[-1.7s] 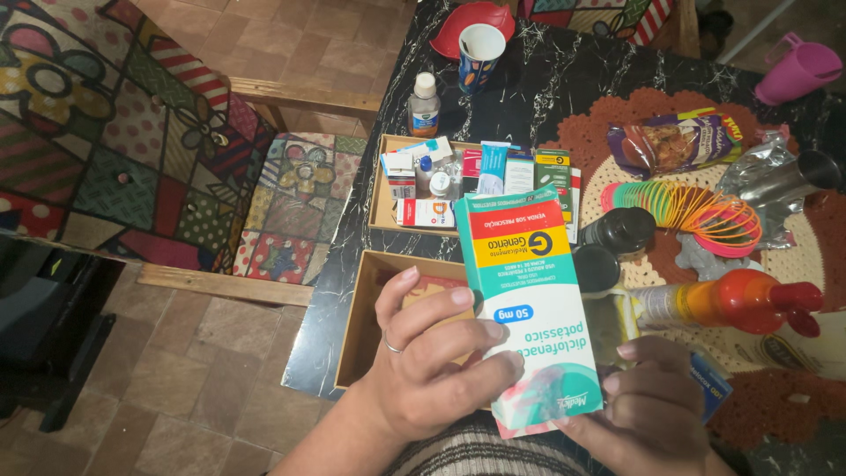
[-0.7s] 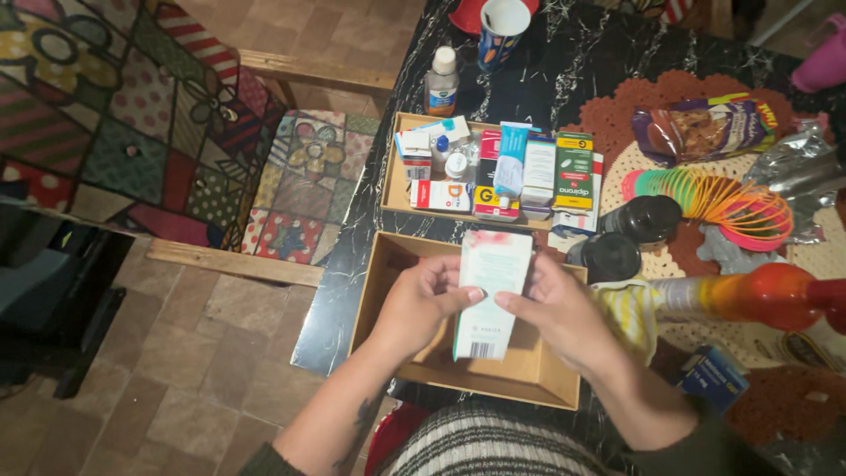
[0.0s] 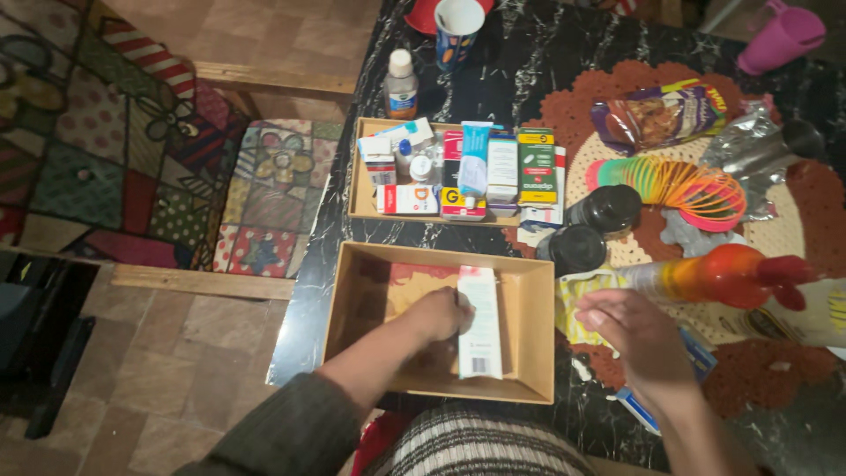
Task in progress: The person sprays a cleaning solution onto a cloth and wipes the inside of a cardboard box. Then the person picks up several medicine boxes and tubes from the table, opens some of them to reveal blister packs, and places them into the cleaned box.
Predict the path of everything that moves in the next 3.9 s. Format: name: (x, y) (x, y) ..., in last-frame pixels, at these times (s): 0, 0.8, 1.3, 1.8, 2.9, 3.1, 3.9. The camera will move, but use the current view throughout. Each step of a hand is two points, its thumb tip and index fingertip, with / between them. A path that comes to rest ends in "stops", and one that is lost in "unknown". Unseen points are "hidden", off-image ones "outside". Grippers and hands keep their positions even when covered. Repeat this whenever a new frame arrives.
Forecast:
white and teal diclofenac medicine box: (480, 323) (501, 321) stops
blue and white ointment tube: (473, 161) (473, 161) (473, 155) (477, 162) (647, 244) (651, 238) (583, 319)
left hand: (473, 312)/(456, 317) (517, 302)/(496, 313) (479, 187)/(451, 162) (436, 174)/(448, 163) (537, 346)/(535, 344) (534, 341)/(536, 344) (484, 259)/(488, 272)
right hand: (592, 315)/(586, 301) (585, 327)/(577, 314) (586, 330)/(577, 318) (577, 321)/(568, 308) (592, 316)/(586, 285) (595, 304)/(583, 296) (553, 342)/(545, 281)

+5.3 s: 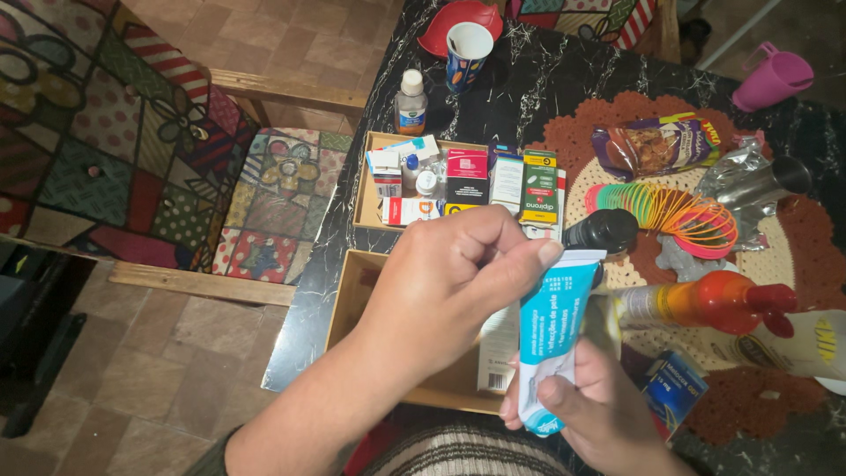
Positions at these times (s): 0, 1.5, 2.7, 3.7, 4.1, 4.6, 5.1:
blue and white ointment tube: hidden hidden (719, 391) (660, 394) stops
black plastic pill jar: (591, 271) (591, 271) (591, 271) (591, 271) (566, 268) (617, 276) (531, 331)
left hand: (550, 251)/(520, 280) (568, 272)/(530, 278) (439, 328)/(441, 333) (469, 357)/(465, 355) (433, 359)/(430, 359) (469, 351)/(469, 333) (489, 368)/(483, 296)
right hand: (552, 383)/(523, 363) (539, 383)/(515, 368) (659, 427)/(648, 416) (591, 376)/(616, 347) (558, 296)/(573, 240) (600, 314)/(661, 255) (554, 371)/(568, 290)

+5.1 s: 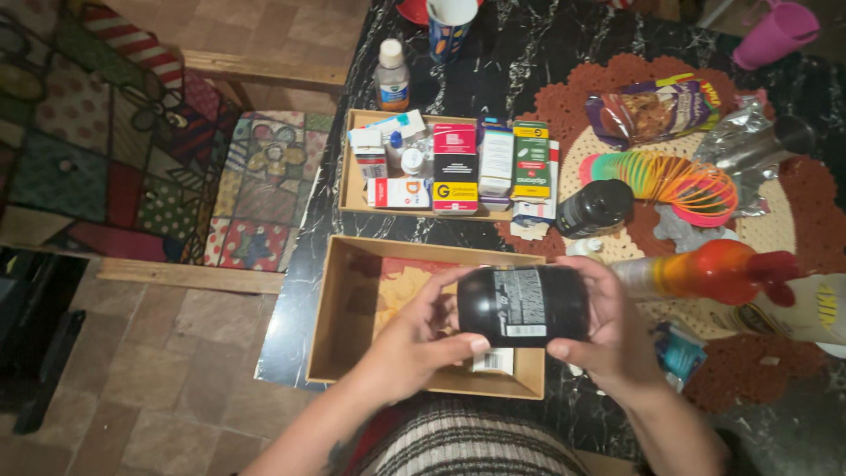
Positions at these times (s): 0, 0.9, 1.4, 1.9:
black plastic pill jar: (524, 305) (362, 276) stops
left hand: (481, 346)/(473, 273) (358, 337)/(316, 282) stops
right hand: (548, 345)/(561, 261) (364, 310)/(351, 257) (505, 230)/(534, 190) (594, 207)/(636, 169)

